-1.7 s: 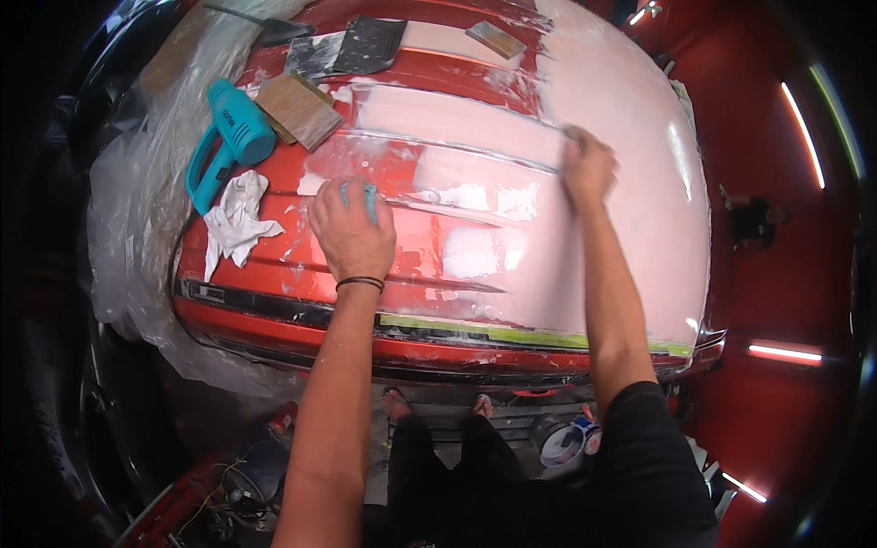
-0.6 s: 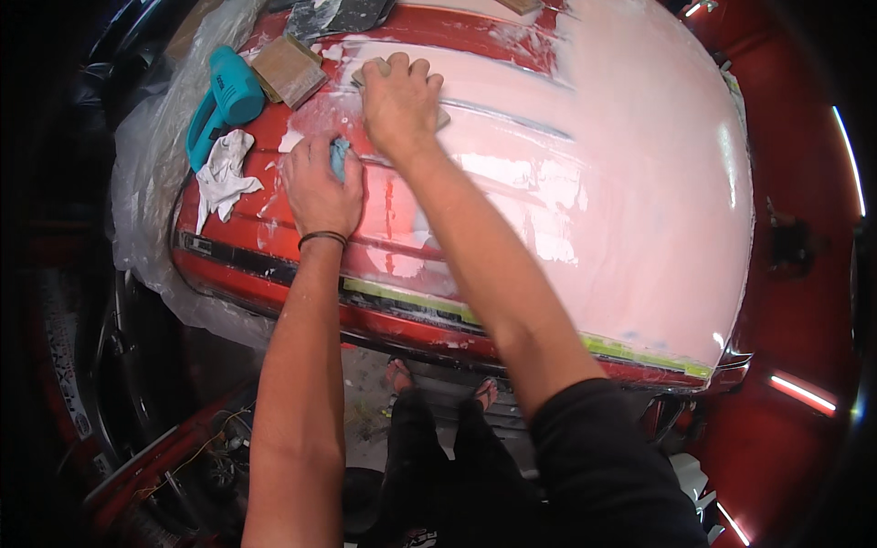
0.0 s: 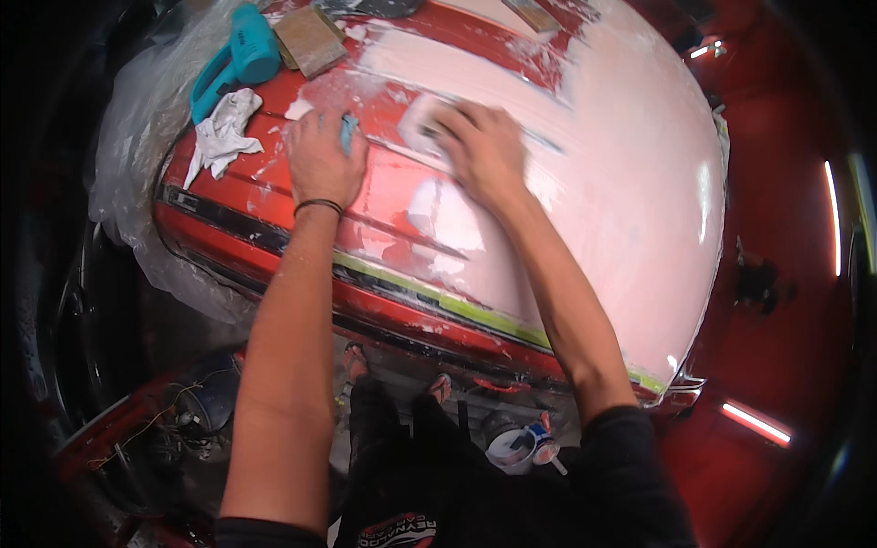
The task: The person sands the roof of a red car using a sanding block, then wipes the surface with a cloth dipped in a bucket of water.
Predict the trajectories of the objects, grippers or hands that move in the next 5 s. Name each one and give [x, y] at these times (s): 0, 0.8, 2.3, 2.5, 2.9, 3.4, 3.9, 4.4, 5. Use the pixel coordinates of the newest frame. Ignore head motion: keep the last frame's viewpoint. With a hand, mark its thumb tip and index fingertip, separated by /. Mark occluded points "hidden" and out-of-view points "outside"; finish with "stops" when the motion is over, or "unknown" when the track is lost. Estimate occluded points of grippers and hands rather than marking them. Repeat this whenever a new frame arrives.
rectangular sanding block: [459, 134] [460, 128] [569, 239] [601, 148] [587, 240] [611, 238] [588, 218] [538, 188] [530, 185]
light blue cloth: [345, 133] [335, 133] [336, 132] [345, 128] [334, 135] [326, 134] [319, 133] [328, 128] [342, 125]
left hand: [355, 129]/[343, 107] [345, 130]/[332, 108] [346, 127]/[333, 107] [354, 124]/[341, 102] [343, 131]/[332, 108] [338, 129]/[327, 106] [332, 130]/[319, 109] [338, 122]/[325, 100] [351, 123]/[337, 104]
right hand: [448, 139]/[441, 115] [454, 131]/[444, 107] [562, 250]/[562, 222] [592, 155]/[594, 134] [580, 254]/[577, 229] [596, 249]/[591, 230] [582, 235]/[577, 216] [528, 199]/[518, 184] [521, 196]/[510, 175]

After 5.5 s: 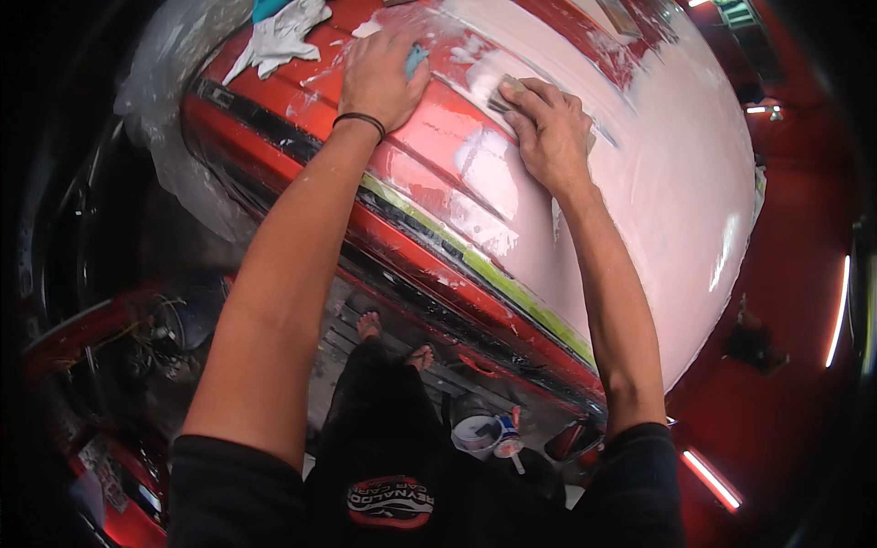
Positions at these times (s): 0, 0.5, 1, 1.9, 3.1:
rectangular sanding block: [534, 111] [666, 307] [659, 299] [650, 292] [438, 495]
light blue cloth: [414, 59] [413, 52] [487, 51] [621, 267] [652, 344]
left hand: [424, 60]/[416, 36] [421, 50]/[422, 21] [494, 74]/[499, 51] [609, 288]/[632, 263] [642, 351]/[656, 344]
right hand: [517, 119]/[508, 94] [661, 302]/[673, 292] [653, 296]/[668, 286] [644, 294]/[659, 281] [435, 495]/[440, 491]

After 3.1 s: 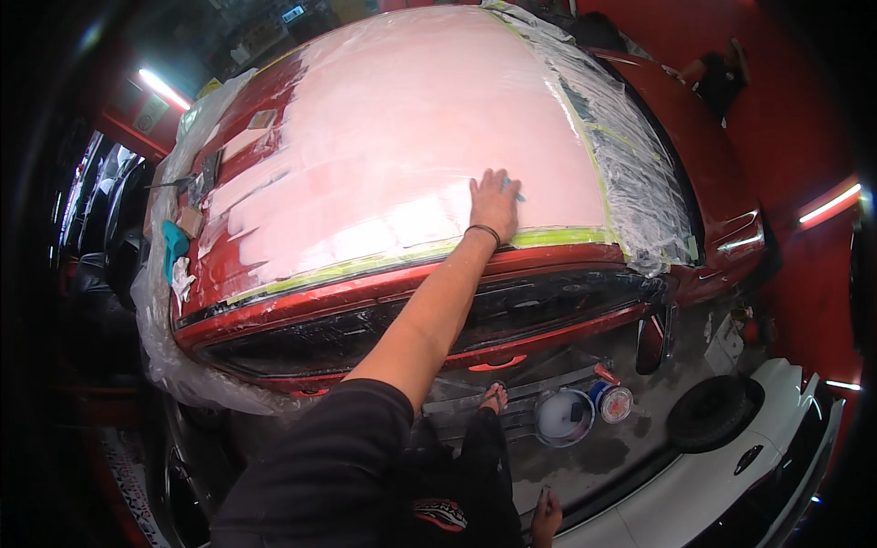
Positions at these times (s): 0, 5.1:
rectangular sanding block: [547, 501] [501, 176]
light blue cloth: [510, 189] [348, 395]
left hand: [510, 203]/[516, 185] [354, 401]/[361, 400]

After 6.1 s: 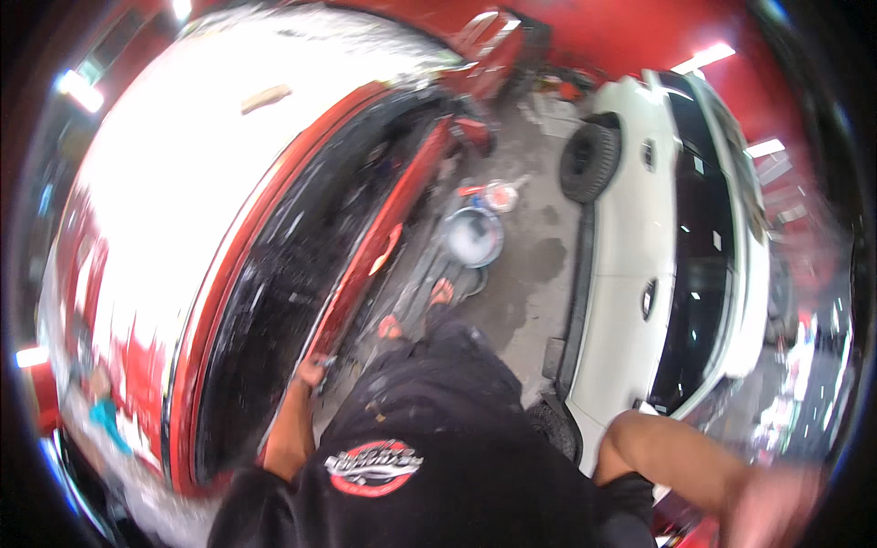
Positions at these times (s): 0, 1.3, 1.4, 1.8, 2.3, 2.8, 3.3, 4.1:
light blue cloth: [322, 366] hidden hidden [342, 322] [446, 260] [459, 223] [461, 223] [435, 257]
left hand: [316, 366]/[319, 358] [325, 343]/[328, 345] [326, 354]/[329, 356] [343, 315]/[336, 298] [445, 242]/[439, 238] [498, 152]/[490, 170] [461, 182]/[460, 194] [463, 249]/[459, 255]
right hand: [825, 391]/[819, 372] [666, 401]/[676, 397] [626, 395]/[626, 383] [417, 289]/[430, 287] [474, 254]/[471, 254] [474, 259]/[468, 261] [503, 217]/[490, 219] [460, 262]/[458, 258]

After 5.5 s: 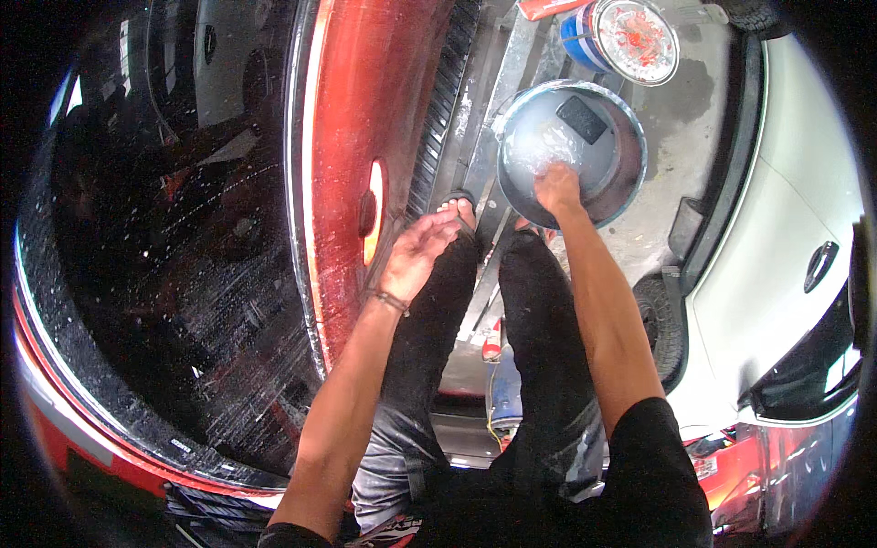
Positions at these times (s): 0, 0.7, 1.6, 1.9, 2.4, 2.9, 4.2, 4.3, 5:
rectangular sanding block: hidden hidden hidden hidden hidden [33, 322] [156, 453] [143, 450] [175, 465]
light blue cloth: [551, 162] [571, 344] [90, 441] [122, 455] [81, 393] stops
left hand: [454, 230]/[458, 215] [589, 431]/[583, 364] unknown
right hand: [538, 176]/[542, 170] [617, 250]/[584, 245] [95, 418]/[81, 391] [115, 407]/[94, 400] [114, 407]/[94, 399] unknown

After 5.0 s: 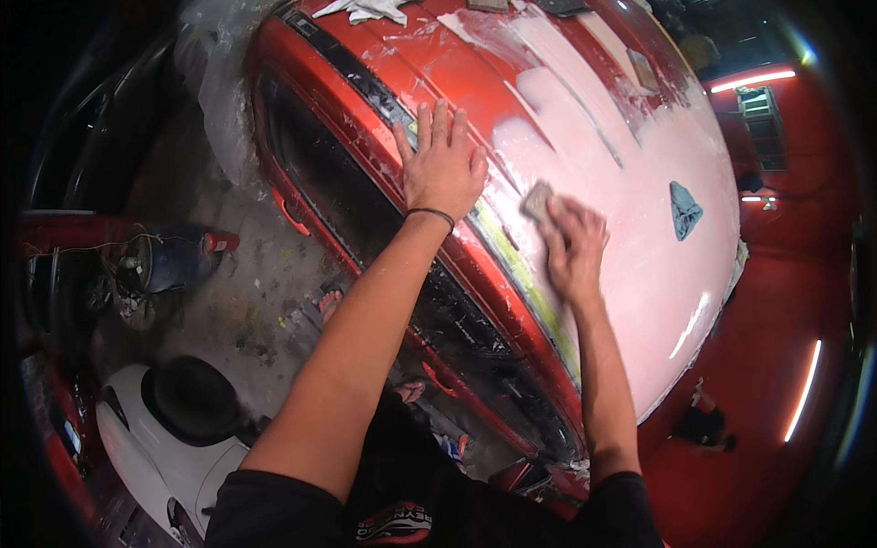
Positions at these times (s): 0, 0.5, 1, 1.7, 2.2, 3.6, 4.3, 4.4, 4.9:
rectangular sanding block: [551, 214] [556, 239] [536, 208] [553, 212] [647, 249] [598, 252] [612, 330] [610, 358] [602, 349]
right hand: [545, 220]/[549, 195] [550, 248]/[554, 223] [529, 217]/[533, 191] [540, 221]/[558, 204] [627, 245]/[642, 238] [590, 258]/[602, 239] [597, 332]/[605, 311] [597, 359]/[604, 340] [587, 350]/[589, 331]

